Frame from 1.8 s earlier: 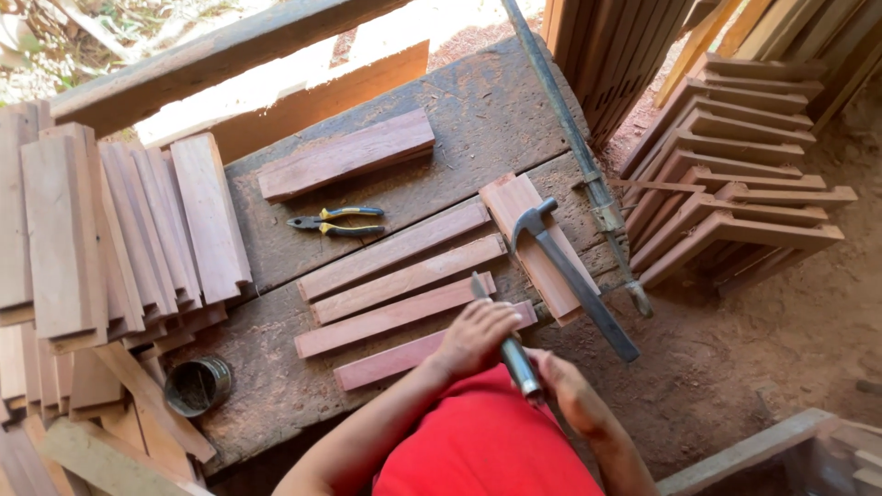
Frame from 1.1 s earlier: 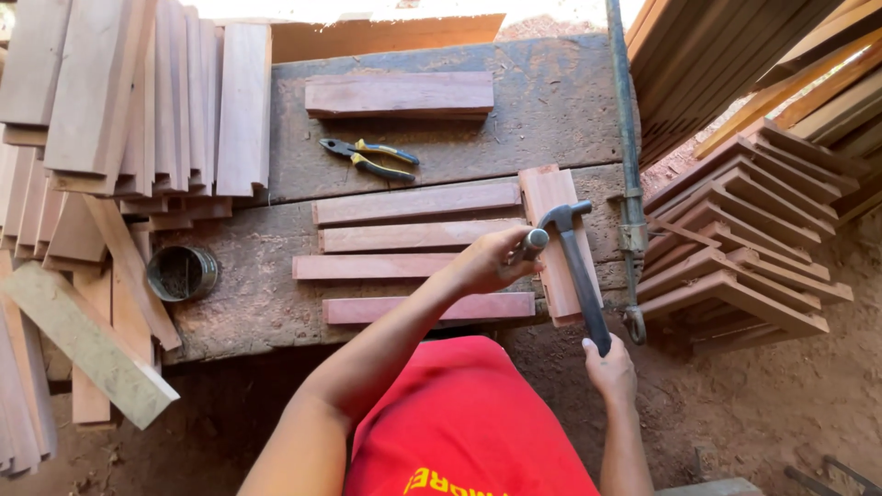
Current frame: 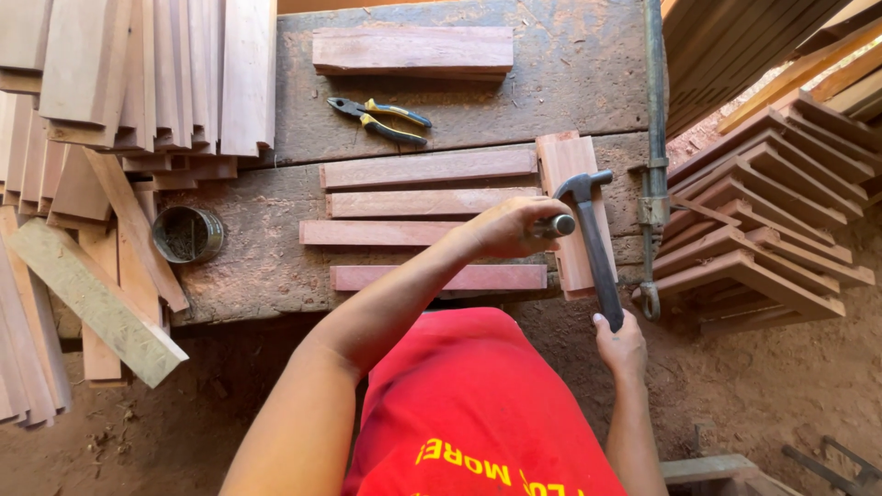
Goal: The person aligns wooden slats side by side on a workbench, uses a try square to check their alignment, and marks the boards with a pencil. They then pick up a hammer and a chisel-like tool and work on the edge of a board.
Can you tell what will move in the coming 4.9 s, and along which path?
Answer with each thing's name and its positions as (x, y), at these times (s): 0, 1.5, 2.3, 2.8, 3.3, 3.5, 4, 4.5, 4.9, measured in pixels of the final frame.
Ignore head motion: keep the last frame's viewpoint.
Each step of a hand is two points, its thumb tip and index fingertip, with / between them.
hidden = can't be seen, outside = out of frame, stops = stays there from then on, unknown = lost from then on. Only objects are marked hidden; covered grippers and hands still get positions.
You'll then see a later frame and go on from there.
claw hammer with dark handle: (594, 244) (594, 243) (584, 240) (623, 248) (755, 367) (577, 263) (642, 305) (579, 285) (614, 304)
chisel with metal-capped handle: (549, 227) (538, 208) (539, 216) (538, 222) (536, 230) (526, 236) (531, 234) (527, 242) (580, 228)
left hand: (554, 250)/(570, 218) (549, 227)/(563, 197) (545, 237)/(558, 208) (544, 241)/(559, 212) (537, 248)/(549, 226) (529, 244)/(554, 223) (537, 251)/(550, 228) (529, 251)/(552, 227) (584, 246)/(597, 223)
right hand: (597, 318)/(616, 315) (596, 310)/(628, 294) (581, 308)/(597, 281) (595, 307)/(610, 299) outside/(880, 381) (586, 326)/(603, 281) (611, 333)/(637, 301) (586, 330)/(603, 295) (604, 343)/(631, 307)

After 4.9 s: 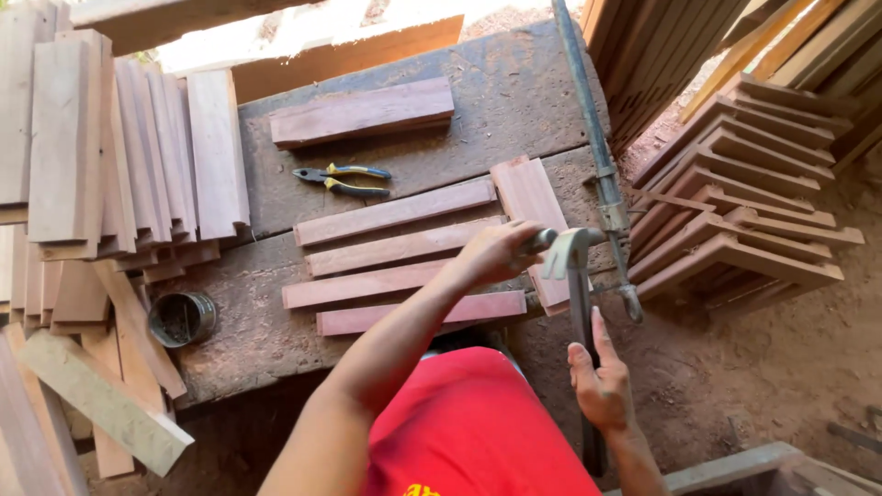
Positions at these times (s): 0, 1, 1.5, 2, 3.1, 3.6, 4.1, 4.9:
claw hammer with dark handle: (580, 310) (596, 341) (668, 298) (565, 283) (551, 240) (561, 264) stops
chisel with metal-capped handle: (531, 245) (490, 233) (487, 259) (481, 264) (481, 268) (519, 315) stops
left hand: (539, 261)/(545, 238) (501, 246)/(502, 214) (502, 272)/(499, 241) (490, 276)/(493, 251) (501, 279)/(498, 253) (441, 288)/(433, 257) (445, 284)/(434, 259) (450, 283)/(435, 259)
right hand: (575, 351)/(596, 310) (586, 386)/(606, 347) (630, 350)/(647, 322) (566, 352)/(584, 306) (537, 242)/(546, 218) (550, 355)/(547, 328) (530, 362)/(541, 334) (528, 355)/(534, 328)

